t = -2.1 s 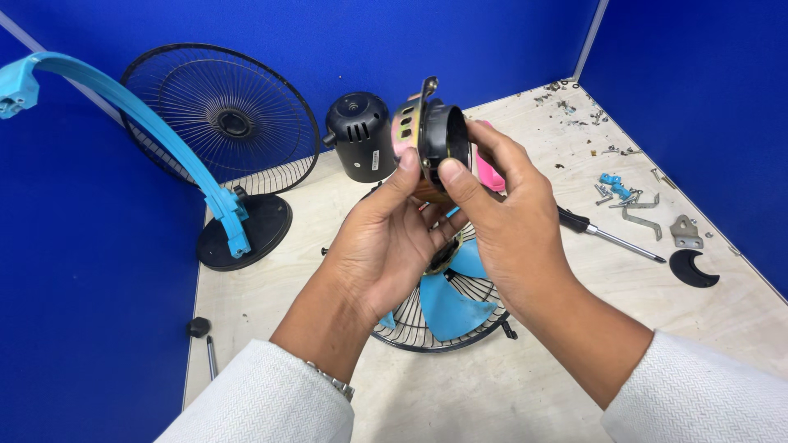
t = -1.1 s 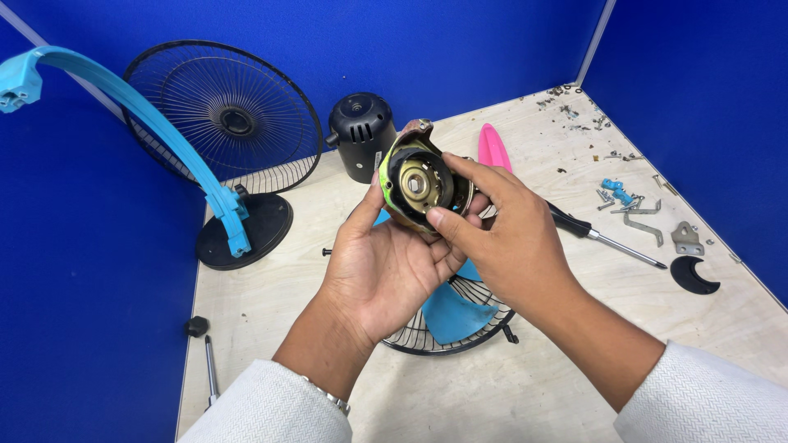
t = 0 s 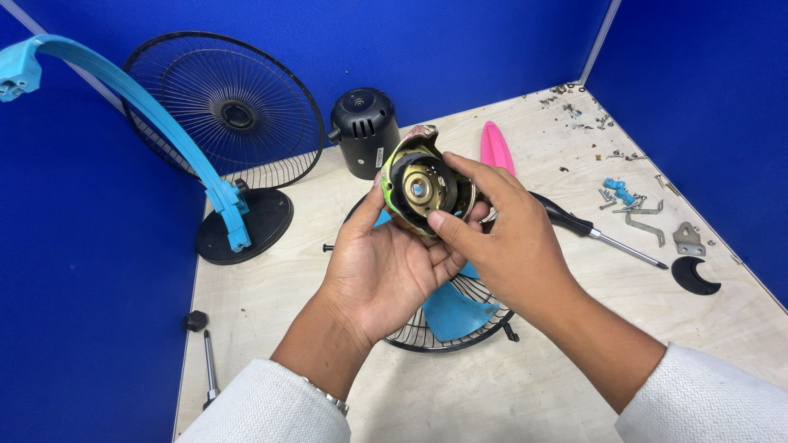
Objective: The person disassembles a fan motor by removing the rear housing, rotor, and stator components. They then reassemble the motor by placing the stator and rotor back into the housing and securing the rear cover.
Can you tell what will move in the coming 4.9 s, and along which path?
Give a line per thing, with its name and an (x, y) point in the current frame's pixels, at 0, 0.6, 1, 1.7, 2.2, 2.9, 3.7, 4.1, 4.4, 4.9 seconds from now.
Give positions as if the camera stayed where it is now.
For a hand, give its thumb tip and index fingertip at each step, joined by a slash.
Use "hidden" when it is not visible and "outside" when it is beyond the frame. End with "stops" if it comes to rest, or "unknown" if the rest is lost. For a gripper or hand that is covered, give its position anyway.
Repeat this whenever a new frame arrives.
brass-coloured metal motor rear housing: (424, 183) (423, 192) (411, 197) (427, 231) (426, 230) (431, 232) (429, 229) (432, 229) (431, 232) (420, 214)
large black plastic ring: (424, 186) (472, 179) (588, 246) (585, 278) stops
left hand: (381, 173)/(453, 180) (400, 181)/(441, 194) (435, 226)/(376, 172) (436, 273)/(405, 195) (432, 279)/(409, 192) (431, 278)/(411, 186) (434, 271)/(410, 184) (430, 272)/(412, 183) (429, 274)/(412, 181) (427, 258)/(398, 176)
right hand: (434, 220)/(447, 158) (468, 202)/(486, 164) (576, 262)/(611, 220) (498, 265)/(514, 209) (444, 259)/(449, 210) (445, 270)/(460, 221) (460, 239)/(455, 214) (461, 242)/(452, 228) (461, 247)/(455, 229) (472, 225)/(458, 221)

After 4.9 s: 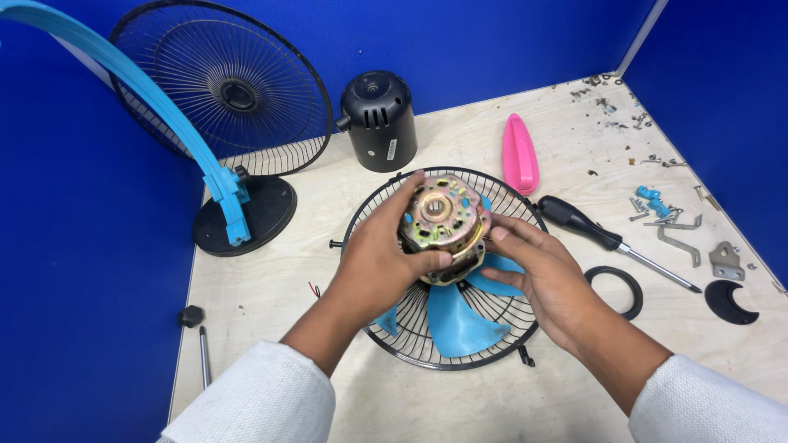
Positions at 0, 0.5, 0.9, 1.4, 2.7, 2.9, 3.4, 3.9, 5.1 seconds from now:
brass-coloured metal motor rear housing: (443, 215) (363, 213) (337, 253) (329, 263) (333, 266) (319, 267) (319, 274) (311, 320) (321, 313)
small black round cap: hidden (447, 223) (448, 204) (488, 208) hidden hidden (472, 234) (481, 307) (468, 287)
left hand: (449, 265)/(421, 172) (385, 250)/(332, 182) (361, 291)/(308, 221) (357, 296)/(296, 239) (357, 301)/(297, 237) (346, 298)/(282, 240) (346, 309)/(281, 249) (341, 354)/(267, 296) (347, 356)/(276, 280)
right hand: (499, 229)/(480, 221) (444, 246)/(446, 209) (443, 219)/(447, 191) (457, 214)/(461, 203) (472, 196)/(466, 199) (476, 230)/(477, 233) (484, 233)/(478, 214) (488, 297)/(484, 290) (446, 289)/(447, 284)

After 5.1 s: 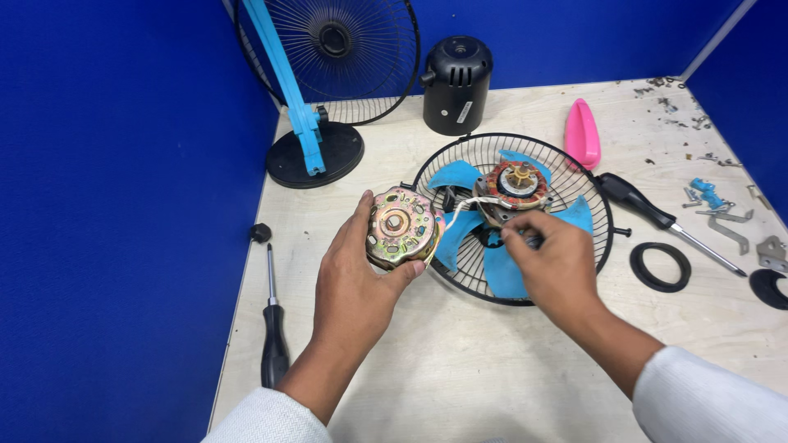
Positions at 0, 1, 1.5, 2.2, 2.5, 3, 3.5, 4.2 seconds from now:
brass-coloured metal motor rear housing: (403, 228) (470, 201) (468, 200) (446, 188) (447, 183) (520, 150) (539, 162) (465, 137)
small black round cap: (529, 236) (554, 190) (567, 165) (516, 178) (520, 176) hidden hidden (528, 172)
black washer with star-shaped hole: hidden (699, 252) (713, 269) stops
left hand: (422, 270)/(365, 192) (487, 244)/(437, 160) (488, 242)/(433, 161) (467, 227)/(408, 151) (468, 220)/(410, 145) (535, 198)/(483, 108) (540, 204)/(522, 111) (484, 177)/(435, 109)
right hand: (508, 236)/(509, 232) (717, 254)/(716, 260) (567, 177)/(562, 148) (513, 191)/(514, 167) (524, 182)/(524, 158) (580, 167)/(567, 154) (608, 157)/(573, 161) (529, 179)/(526, 157)

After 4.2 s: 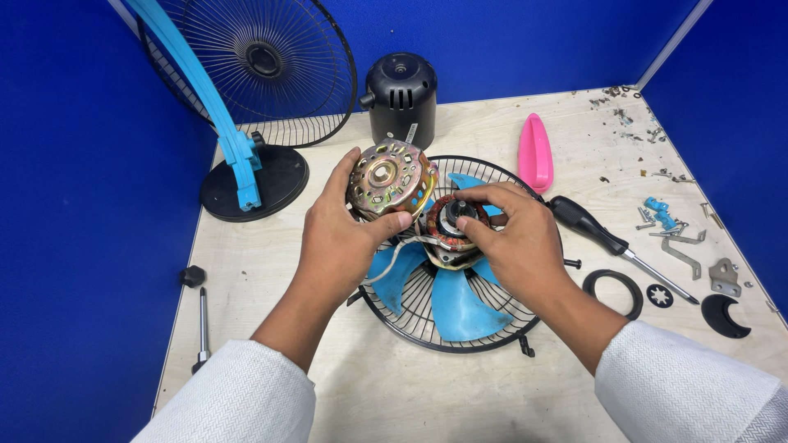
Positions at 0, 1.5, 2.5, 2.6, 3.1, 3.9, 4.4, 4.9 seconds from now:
brass-coloured metal motor rear housing: (390, 181) (462, 216) (465, 214) (466, 215) (465, 217) (467, 215) (469, 215) (461, 215)
left hand: (410, 223)/(359, 151) (471, 264)/(435, 176) (469, 258)/(434, 169) (473, 264)/(435, 167) (476, 265)/(440, 167) (489, 268)/(451, 176) (487, 259)/(449, 177) (489, 263)/(422, 172)
right hand: (459, 221)/(457, 196) (497, 220)/(490, 201) (506, 223)/(493, 219) (505, 219)/(492, 218) (501, 219)/(487, 220) (501, 219)/(484, 230) stops

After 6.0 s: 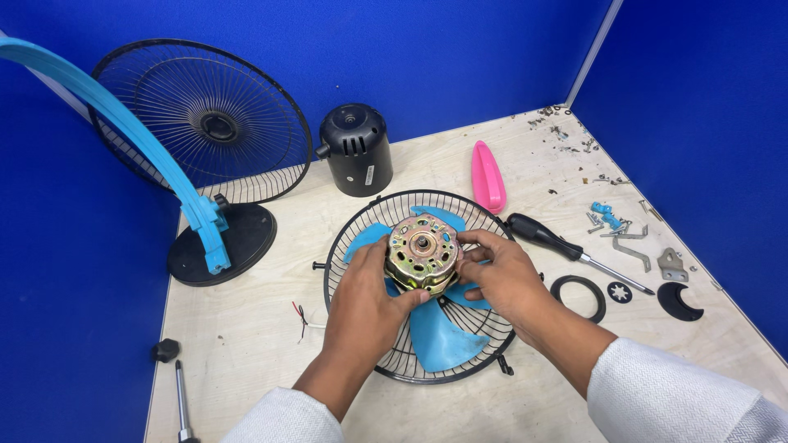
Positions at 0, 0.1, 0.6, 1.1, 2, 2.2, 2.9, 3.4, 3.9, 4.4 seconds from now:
left hand: (425, 299)/(382, 236) (424, 300)/(384, 235) (408, 296)/(381, 229) (428, 297)/(381, 243) (431, 302)/(378, 239) (425, 296)/(377, 240) (430, 295)/(375, 244) (438, 288)/(386, 226) (427, 291)/(387, 232) (433, 308)/(380, 221)
right hand: (460, 265)/(454, 241) (457, 268)/(453, 249) (460, 267)/(464, 263) (461, 267)/(468, 259) (454, 267)/(462, 251) (465, 265)/(460, 256) (466, 261)/(459, 265) (459, 255)/(449, 240) (412, 285)/(440, 212) (430, 290)/(425, 211)

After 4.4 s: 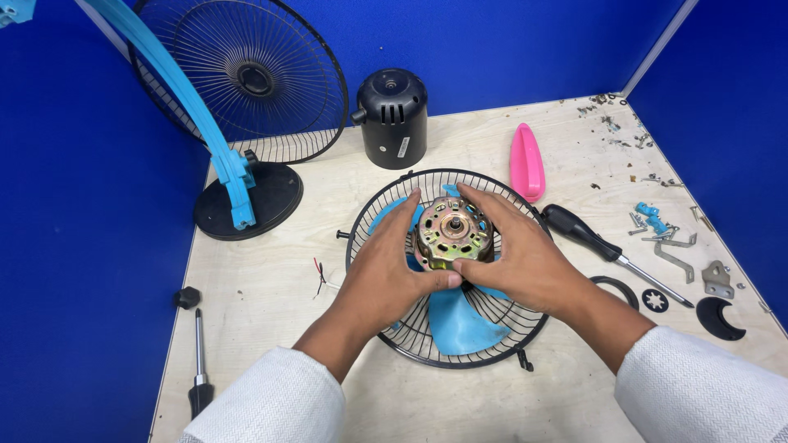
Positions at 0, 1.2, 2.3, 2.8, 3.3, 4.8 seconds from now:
brass-coloured metal motor rear housing: (453, 233) (449, 236) (446, 233) (476, 202) (487, 214) (523, 206)
motor stator with copper windings: hidden (422, 246) (422, 248) (449, 240) (445, 240) (451, 243)
left hand: (462, 287)/(415, 193) (450, 294)/(404, 204) (447, 287)/(409, 211) (447, 285)/(413, 212) (441, 277)/(409, 246) (456, 273)/(432, 221)
right hand: (460, 269)/(463, 187) (441, 269)/(446, 193) (441, 270)/(440, 191) (468, 227)/(477, 167) (474, 222)/(490, 180) (522, 197)/(515, 180)

